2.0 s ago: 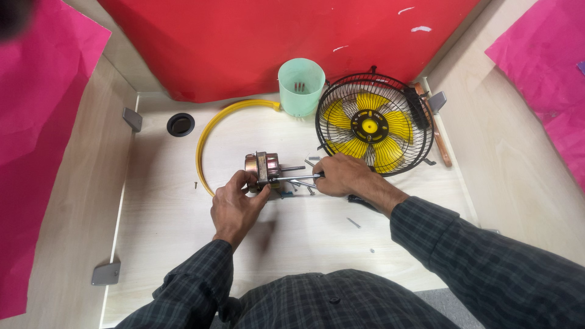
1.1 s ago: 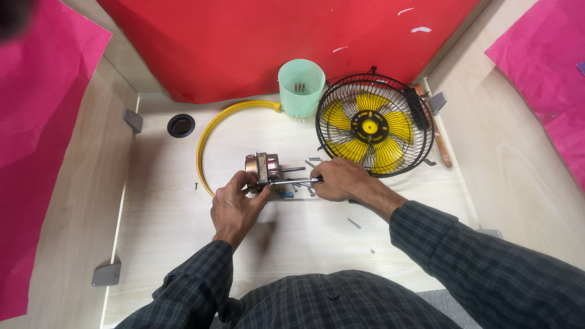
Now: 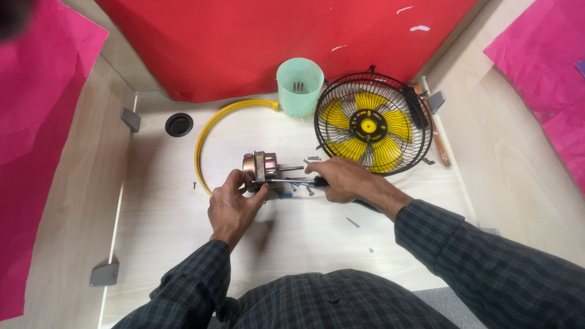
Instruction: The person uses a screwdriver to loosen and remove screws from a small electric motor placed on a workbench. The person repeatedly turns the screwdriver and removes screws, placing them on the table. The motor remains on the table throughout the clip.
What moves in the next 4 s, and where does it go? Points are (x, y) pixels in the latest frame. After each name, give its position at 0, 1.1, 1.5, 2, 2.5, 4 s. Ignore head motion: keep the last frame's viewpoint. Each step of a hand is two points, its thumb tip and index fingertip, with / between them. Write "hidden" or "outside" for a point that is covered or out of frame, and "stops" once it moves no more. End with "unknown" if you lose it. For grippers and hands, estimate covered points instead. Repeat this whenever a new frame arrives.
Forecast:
black-handled screwdriver: (317, 182) (317, 187) (318, 185) (318, 185) (302, 173) (282, 169)
right hand: (334, 192)/(311, 174) (322, 198)/(315, 184) (325, 197)/(313, 179) (319, 198)/(319, 183) (289, 185)/(294, 188) (271, 185)/(278, 185)

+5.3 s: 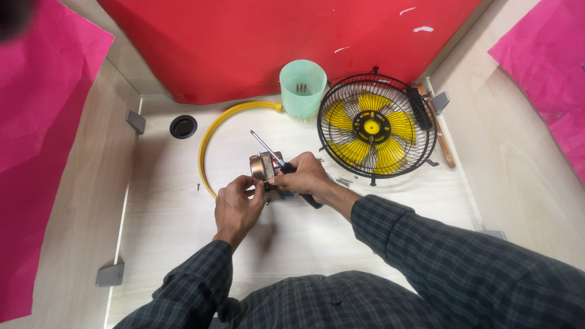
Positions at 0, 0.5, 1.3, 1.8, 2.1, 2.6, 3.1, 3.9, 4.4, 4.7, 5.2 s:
black-handled screwdriver: (286, 167) (286, 166) (286, 167) (287, 167) (287, 167) (287, 166) (289, 167) (305, 166) (297, 168) (299, 171) (304, 182)
left hand: (260, 186)/(257, 186) (260, 182)/(256, 185) (259, 183)/(255, 185) (262, 189)/(257, 184) (261, 188)/(257, 185) (260, 185)/(257, 183) (264, 203)/(257, 205) (264, 196)/(259, 193) (266, 189)/(264, 186) (267, 193)/(266, 186) (287, 204)/(284, 194)
right hand: (273, 182)/(282, 184) (273, 181)/(281, 183) (273, 182)/(282, 184) (274, 181)/(282, 183) (273, 181)/(282, 184) (273, 181)/(282, 184) (274, 182)/(284, 184) (292, 179)/(291, 178) (281, 174)/(286, 182) (285, 181)/(288, 185) (294, 192)/(294, 197)

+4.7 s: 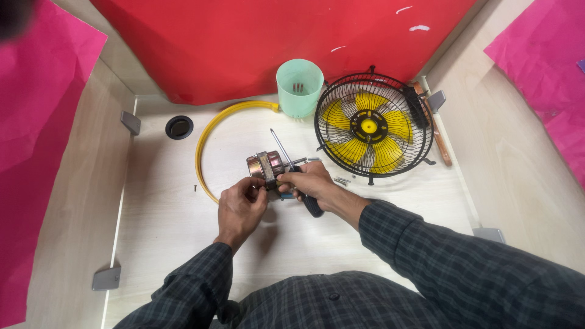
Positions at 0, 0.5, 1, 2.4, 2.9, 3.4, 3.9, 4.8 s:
black-handled screwdriver: (294, 169) (300, 181) (303, 176) (293, 158) (295, 170) (307, 174) (283, 172) (284, 171)
left hand: (263, 192)/(262, 185) (283, 203)/(280, 193) (261, 212)/(260, 211) (257, 176)/(247, 156) (253, 193)/(242, 166) (259, 188)/(252, 180) (259, 186)/(256, 185) (263, 189)/(255, 181)
right hand: (280, 179)/(284, 183) (289, 190)/(290, 195) (289, 183)/(290, 188) (279, 170)/(281, 165) (285, 182)/(285, 183) (294, 185)/(298, 189) (272, 181)/(277, 184) (274, 181)/(279, 181)

